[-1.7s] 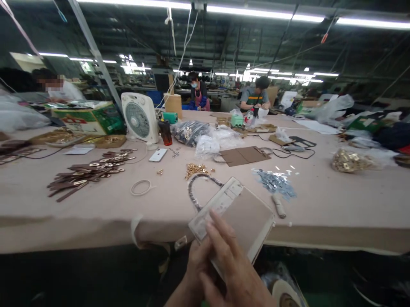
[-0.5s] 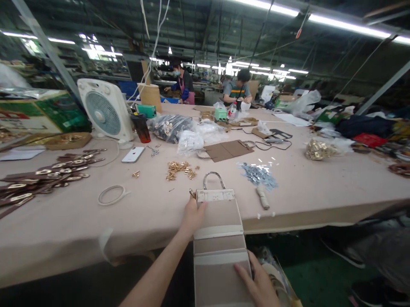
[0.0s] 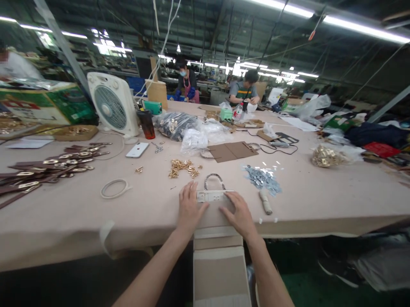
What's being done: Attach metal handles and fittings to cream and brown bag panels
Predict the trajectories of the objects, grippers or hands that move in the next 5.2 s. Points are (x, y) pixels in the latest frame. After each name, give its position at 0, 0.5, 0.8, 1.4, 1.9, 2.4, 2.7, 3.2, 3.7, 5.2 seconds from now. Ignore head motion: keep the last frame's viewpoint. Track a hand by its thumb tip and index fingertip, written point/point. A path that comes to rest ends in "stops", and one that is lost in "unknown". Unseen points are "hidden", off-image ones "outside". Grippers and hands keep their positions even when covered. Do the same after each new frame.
cream bag panel with metal handle: (218, 245) (219, 238) (224, 233) (221, 229) (221, 239) (218, 242) stops
small silver metal plate: hidden hidden hidden hidden hidden (258, 177) (218, 188) (212, 194) (212, 195) (215, 197)
left hand: (205, 203)/(199, 186) (218, 198)/(218, 193) (219, 197)/(219, 192) (220, 198)/(218, 190) (219, 201)/(217, 191) stops
right hand: (223, 207)/(225, 195) (220, 203)/(221, 192) (227, 201)/(228, 188) (257, 183)/(258, 183) (258, 183)/(261, 184) (255, 176)/(257, 178) (223, 187)/(220, 186) (213, 194)/(211, 195) (214, 195)/(211, 194) (219, 199)/(215, 193)

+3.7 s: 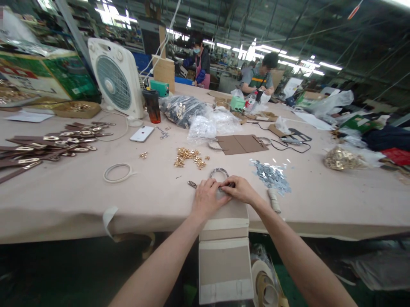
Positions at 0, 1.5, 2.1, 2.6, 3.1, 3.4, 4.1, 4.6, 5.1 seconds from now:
cream bag panel with metal handle: (224, 237) (225, 239) (229, 237) (231, 229) (230, 222) (229, 221) (225, 230) (222, 231) (221, 235)
small silver metal plate: hidden hidden hidden hidden hidden hidden hidden (255, 169) (238, 191)
left hand: (229, 197)/(224, 187) (229, 199)/(226, 187) (235, 199)/(240, 188) (244, 193)/(241, 190) (243, 192)/(240, 191) (241, 190)/(238, 192) (242, 197)/(239, 189) (241, 200)/(238, 190) (240, 200)/(236, 190)
right hand: (223, 189)/(220, 188) (228, 194)/(225, 188) (248, 203)/(245, 192) (248, 203)/(245, 192) (246, 200)/(244, 193) (246, 199)/(243, 193) (255, 174)/(254, 173) (257, 170)/(255, 170) (243, 189)/(240, 187)

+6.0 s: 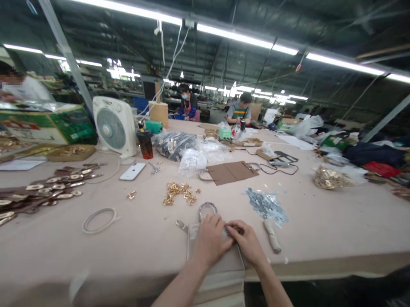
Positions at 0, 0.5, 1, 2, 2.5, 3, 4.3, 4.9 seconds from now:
cream bag panel with metal handle: (219, 277) (216, 273) (217, 286) (224, 281) (223, 276) (217, 297) (208, 297) (212, 298)
small silver metal plate: hidden hidden hidden hidden hidden (275, 225) (197, 233) (198, 232)
left hand: (232, 239)/(227, 228) (232, 237)/(228, 226) (232, 236)/(228, 225) (206, 235)/(204, 231) (206, 232)/(204, 231) (203, 243)/(201, 227) (202, 241)/(198, 228) (201, 239)/(200, 227)
right hand: (228, 227)/(226, 227) (230, 228)/(228, 226) (233, 232)/(230, 225) (263, 225)/(257, 224) (285, 223)/(285, 225) (276, 221)/(277, 226) (198, 233)/(194, 233) (201, 232)/(198, 225)

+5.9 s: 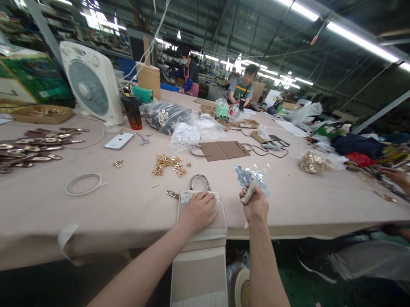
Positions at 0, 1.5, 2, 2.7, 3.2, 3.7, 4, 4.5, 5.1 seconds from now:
cream bag panel with metal handle: (201, 246) (199, 241) (199, 243) (200, 244) (200, 242) (201, 245) (198, 247) (193, 248) (187, 247)
tape-wrapped cylindrical hand tool: (249, 193) (219, 193) (222, 186) (230, 187) (221, 192) (233, 204) (233, 204) (216, 200) (207, 200)
left hand: (216, 213)/(218, 203) (214, 211)/(215, 196) (216, 210)/(213, 192) (217, 211)/(213, 193) (217, 211)/(214, 193) (207, 210)/(205, 193) (198, 209)/(201, 202) (195, 203)/(198, 199) (195, 202)/(196, 200)
right hand: (257, 186)/(251, 183) (224, 175)/(219, 183) (227, 166)/(224, 172) (236, 173)/(230, 180) (227, 176)/(223, 187) (247, 192)/(241, 200) (247, 193)/(240, 199) (222, 186)/(218, 197) (209, 186)/(205, 197)

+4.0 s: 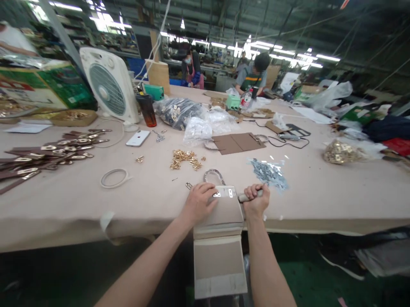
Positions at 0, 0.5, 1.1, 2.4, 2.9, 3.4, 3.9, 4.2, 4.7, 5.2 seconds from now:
cream bag panel with metal handle: (218, 235) (213, 236) (208, 235) (215, 233) (214, 232) (216, 231) (222, 229) (227, 230) (231, 230) (229, 227)
tape-wrapped cylindrical hand tool: (250, 195) (228, 192) (217, 191) (216, 183) (214, 183) (218, 183) (254, 186) (254, 186) (254, 180) (254, 173)
left hand: (216, 200)/(218, 193) (213, 194)/(215, 191) (212, 193)/(213, 191) (214, 192)/(217, 187) (217, 197)/(216, 187) (218, 197)/(217, 189) (216, 198)/(217, 188) (223, 194)/(223, 189) stops
right hand: (265, 184)/(258, 191) (241, 178)/(237, 188) (226, 178)/(223, 189) (217, 163)/(216, 172) (219, 166)/(219, 178) (221, 166)/(221, 177) (254, 169)/(252, 178) (248, 172)/(246, 179) (233, 181)/(235, 185) (244, 166)/(244, 172)

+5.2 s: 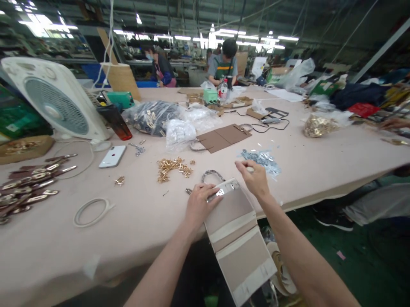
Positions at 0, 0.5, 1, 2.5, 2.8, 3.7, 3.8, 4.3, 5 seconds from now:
tape-wrapped cylindrical hand tool: (249, 169) (219, 192) (214, 193) (212, 188) (213, 183) (216, 185) (212, 188) (247, 189) (212, 206)
left hand: (221, 197)/(221, 189) (214, 197)/(219, 191) (212, 197)/(216, 196) (222, 204)/(216, 191) (224, 205)/(217, 190) (224, 204)/(217, 191) (223, 203)/(217, 192) (223, 207)/(213, 181) (203, 202)/(205, 195)
right hand: (237, 164)/(238, 170) (228, 178)/(223, 188) (211, 183)/(211, 193) (209, 172)/(212, 183) (211, 164)/(213, 174) (216, 170)/(220, 184) (214, 172)/(218, 185) (264, 167)/(260, 180) (219, 187)/(218, 200)

